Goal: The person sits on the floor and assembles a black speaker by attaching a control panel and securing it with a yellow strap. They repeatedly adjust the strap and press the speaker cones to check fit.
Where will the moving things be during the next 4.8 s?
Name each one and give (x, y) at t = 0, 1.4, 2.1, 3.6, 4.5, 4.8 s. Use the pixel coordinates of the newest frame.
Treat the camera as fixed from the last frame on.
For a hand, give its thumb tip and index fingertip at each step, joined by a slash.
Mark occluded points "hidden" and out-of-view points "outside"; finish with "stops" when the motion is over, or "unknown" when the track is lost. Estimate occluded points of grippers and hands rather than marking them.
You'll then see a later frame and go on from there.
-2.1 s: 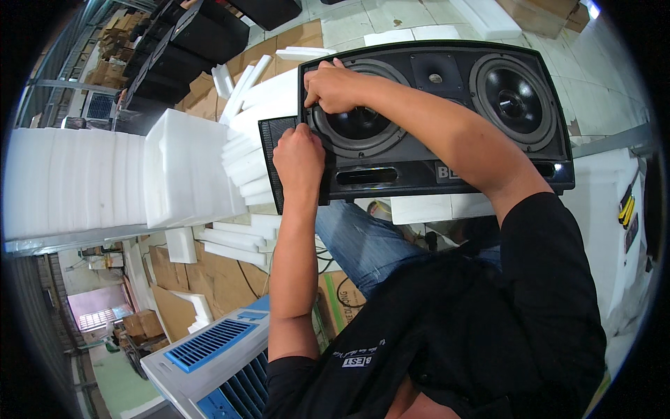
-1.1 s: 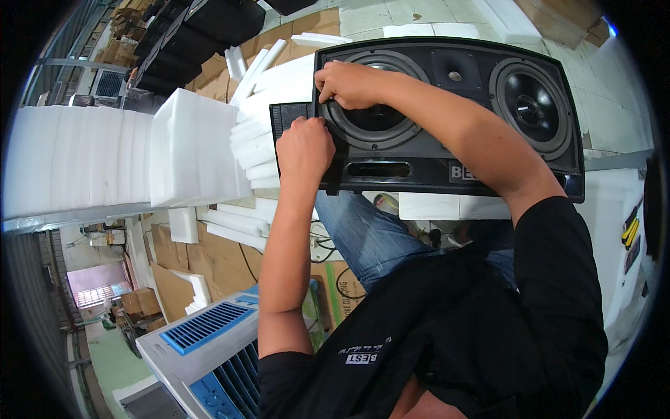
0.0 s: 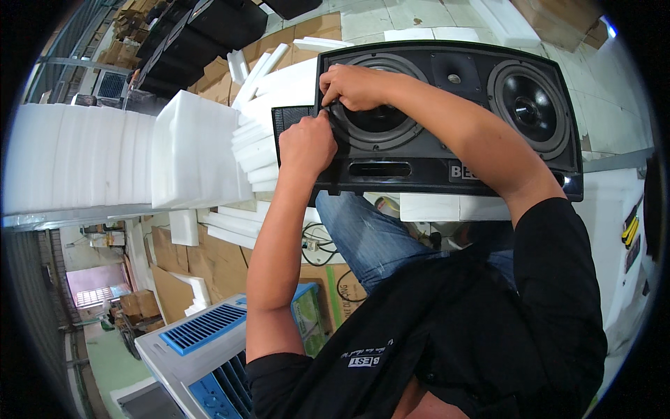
black foam tape strip with yellow backing: hidden (323, 222) (330, 216) (318, 205) (307, 205) (275, 198)
left hand: (322, 129)/(320, 122) (327, 165)/(317, 168) (328, 169)/(319, 173) (320, 158)/(315, 173) (306, 158)/(305, 164) (250, 149)/(248, 162)
right hand: (344, 99)/(325, 106) (354, 108)/(330, 114) (361, 113)/(335, 123) (334, 144)/(328, 146) (316, 155)/(301, 137) (321, 152)/(309, 138)

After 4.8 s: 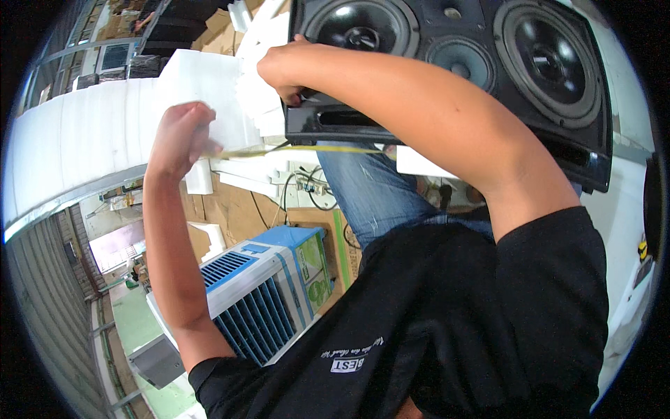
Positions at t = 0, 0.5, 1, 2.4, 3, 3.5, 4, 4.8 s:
black foam tape strip with yellow backing: (246, 154) (303, 179) (302, 160) (287, 141) (296, 93) (298, 85) (302, 89) (293, 100)
left hand: (216, 108)/(216, 121) (286, 175)/(280, 176) (291, 141)/(277, 132) (285, 110)/(271, 92) (308, 96)/(303, 87) (311, 87)/(306, 83) (309, 91)/(303, 83) (308, 119)/(303, 91)
right hand: (302, 100)/(291, 86) (305, 104)/(308, 98) (311, 104)/(321, 101) (311, 104)/(314, 99) (310, 84)/(317, 84) (315, 83)/(310, 76) (311, 89)/(318, 78) outside

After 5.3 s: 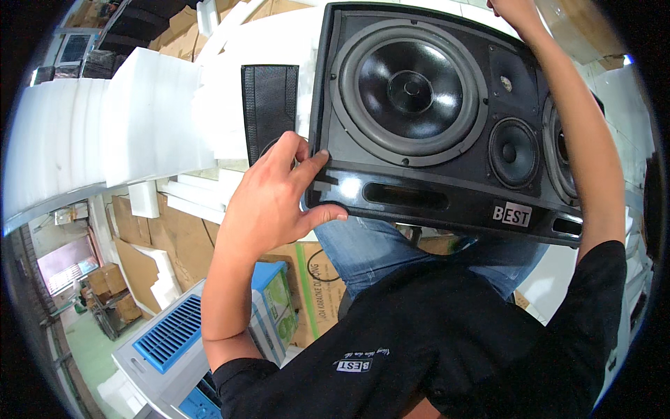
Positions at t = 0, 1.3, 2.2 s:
black foam tape strip with yellow backing: (270, 146) (262, 184) (304, 189)
left hand: (341, 218)/(320, 157) (371, 147)/(319, 106) (281, 177)/(276, 169)
right hand: outside (456, 2)/outside outside

